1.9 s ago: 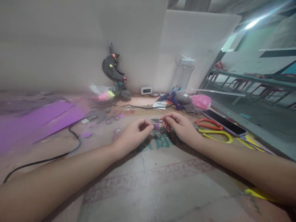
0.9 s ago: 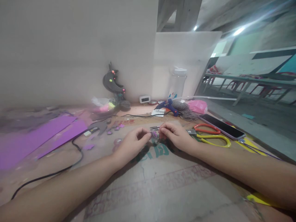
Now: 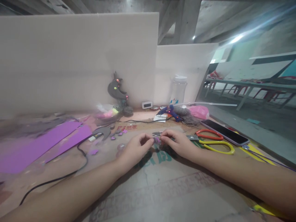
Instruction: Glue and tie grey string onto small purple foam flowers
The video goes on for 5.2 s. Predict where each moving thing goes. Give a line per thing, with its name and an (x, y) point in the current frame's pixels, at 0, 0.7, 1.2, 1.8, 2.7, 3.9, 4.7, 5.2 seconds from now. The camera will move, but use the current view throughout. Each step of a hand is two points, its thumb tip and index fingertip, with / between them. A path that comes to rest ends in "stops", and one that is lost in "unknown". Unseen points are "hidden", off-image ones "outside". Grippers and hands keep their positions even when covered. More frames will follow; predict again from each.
small purple foam flower with grey string: (157, 141) (157, 140) (156, 138) (154, 136) (153, 134) (155, 136) stops
left hand: (155, 139)/(153, 143) (155, 138)/(153, 142) (154, 137)/(153, 141) (151, 136)/(151, 140) (150, 134)/(150, 137) (152, 136)/(155, 138) (152, 139)/(152, 143) (151, 138)/(151, 142)
right hand: (161, 137)/(161, 142) (162, 135)/(162, 142) (162, 135)/(163, 138) (162, 131)/(164, 135) (167, 124)/(166, 128) (156, 135)/(157, 137) (158, 133)/(156, 138) (156, 137)/(153, 140)

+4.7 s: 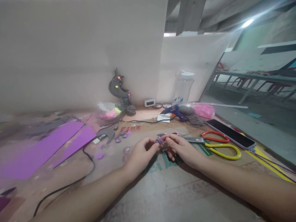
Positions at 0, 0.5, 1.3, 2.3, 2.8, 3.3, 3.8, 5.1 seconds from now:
blue hot glue gun: (173, 111) (173, 111) (173, 111) (173, 111) (173, 111) (172, 110) (186, 117) (180, 144)
right hand: (164, 138)/(161, 141) (163, 142)/(159, 143) (163, 144)/(160, 144) (181, 120)/(182, 123) (186, 119)/(186, 114) (171, 116)/(174, 114) (180, 125)/(177, 125) (174, 152)/(180, 151)

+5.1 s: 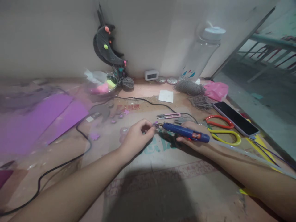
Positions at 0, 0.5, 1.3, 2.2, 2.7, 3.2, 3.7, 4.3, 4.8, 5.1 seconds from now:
blue hot glue gun: (184, 132) (184, 132) (184, 131) (184, 132) (185, 131) (184, 131) (184, 131) (201, 116) (192, 98) (184, 91)
right hand: (174, 138)/(180, 135) (174, 139)/(179, 136) (174, 135)/(180, 135) (174, 136)/(181, 135) (175, 136)/(181, 135) (174, 136)/(183, 136) (174, 136)/(182, 136) (191, 119)/(189, 122) (187, 104)/(190, 105) (179, 97)/(182, 99)

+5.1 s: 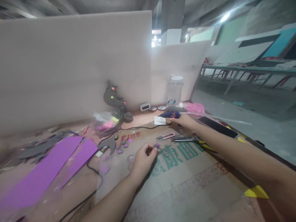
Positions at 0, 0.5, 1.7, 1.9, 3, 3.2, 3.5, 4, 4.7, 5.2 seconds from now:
small purple foam flower with grey string: (157, 146) (162, 149) (152, 146) (152, 146) (156, 152) stops
blue hot glue gun: (171, 115) (173, 117) (171, 121) stops
left hand: (156, 148)/(155, 152) (160, 153)/(160, 155) (152, 151)/(151, 154) (152, 150)/(150, 154) (156, 155)/(154, 159) (157, 156)/(156, 160) (157, 157)/(156, 158) (159, 156)/(157, 150) (156, 154)/(156, 153) (157, 156)/(159, 151)
right hand: (169, 119)/(172, 120) (177, 125)/(177, 119) (157, 148)/(154, 140) (156, 151)/(153, 141) (160, 148)/(158, 148) (160, 149)/(159, 149) (159, 148)/(159, 148) (159, 150)/(160, 151) stops

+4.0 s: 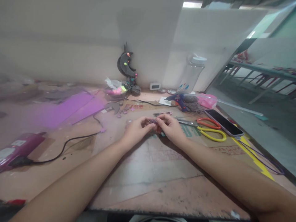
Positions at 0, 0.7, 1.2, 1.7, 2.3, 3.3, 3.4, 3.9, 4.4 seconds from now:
right hand: (156, 119)/(156, 122) (157, 118)/(157, 122) (156, 120)/(155, 122) (156, 121)/(155, 122) (156, 121)/(155, 123) (158, 120)/(152, 118) (157, 120)/(153, 116) (155, 121)/(153, 120) (154, 121)/(154, 123)

